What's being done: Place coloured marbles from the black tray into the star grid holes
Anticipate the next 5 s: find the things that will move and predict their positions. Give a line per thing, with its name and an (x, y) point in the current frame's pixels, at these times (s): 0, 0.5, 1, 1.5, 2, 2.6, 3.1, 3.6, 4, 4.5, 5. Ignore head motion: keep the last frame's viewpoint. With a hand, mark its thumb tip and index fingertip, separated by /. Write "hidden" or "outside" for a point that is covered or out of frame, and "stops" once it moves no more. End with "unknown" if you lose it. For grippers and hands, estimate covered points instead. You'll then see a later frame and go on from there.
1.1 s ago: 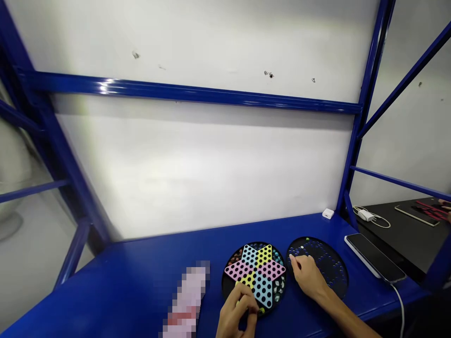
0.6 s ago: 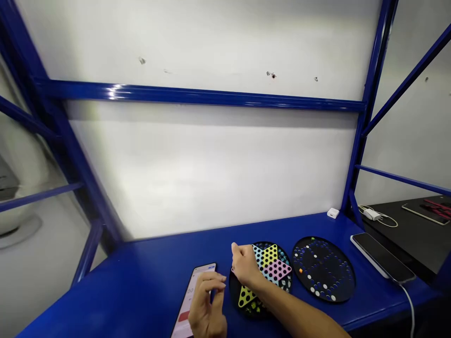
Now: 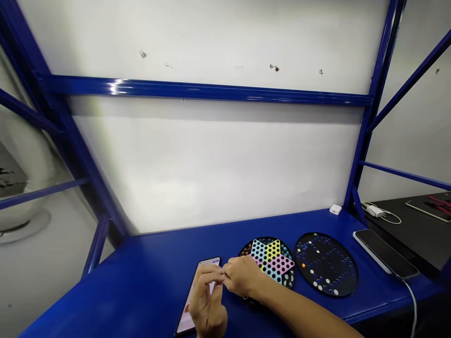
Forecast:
round black tray (game lid with printed back): (326, 265) (326, 265) (326, 265) (326, 265) (326, 265) (326, 265) (326, 265) (326, 265) (334, 265) (290, 275) (269, 271)
left hand: (219, 278)/(224, 283) (221, 277)/(226, 284) (247, 278)/(249, 280) (230, 275)/(236, 274) (233, 277)/(239, 279) (237, 280)/(244, 276) (227, 282)/(234, 281) (229, 282)/(235, 281) (238, 279)/(241, 265) (226, 276)/(233, 258) (244, 280)/(240, 259)
right hand: (220, 274)/(226, 277) (227, 273)/(232, 272) (307, 232)/(306, 232) (271, 253)/(268, 254) (280, 251)/(275, 252) (302, 263)/(300, 270) (239, 277)/(235, 281) (289, 267)/(286, 264) (333, 291)/(330, 295) (307, 226)/(308, 240) (276, 238)/(274, 239)

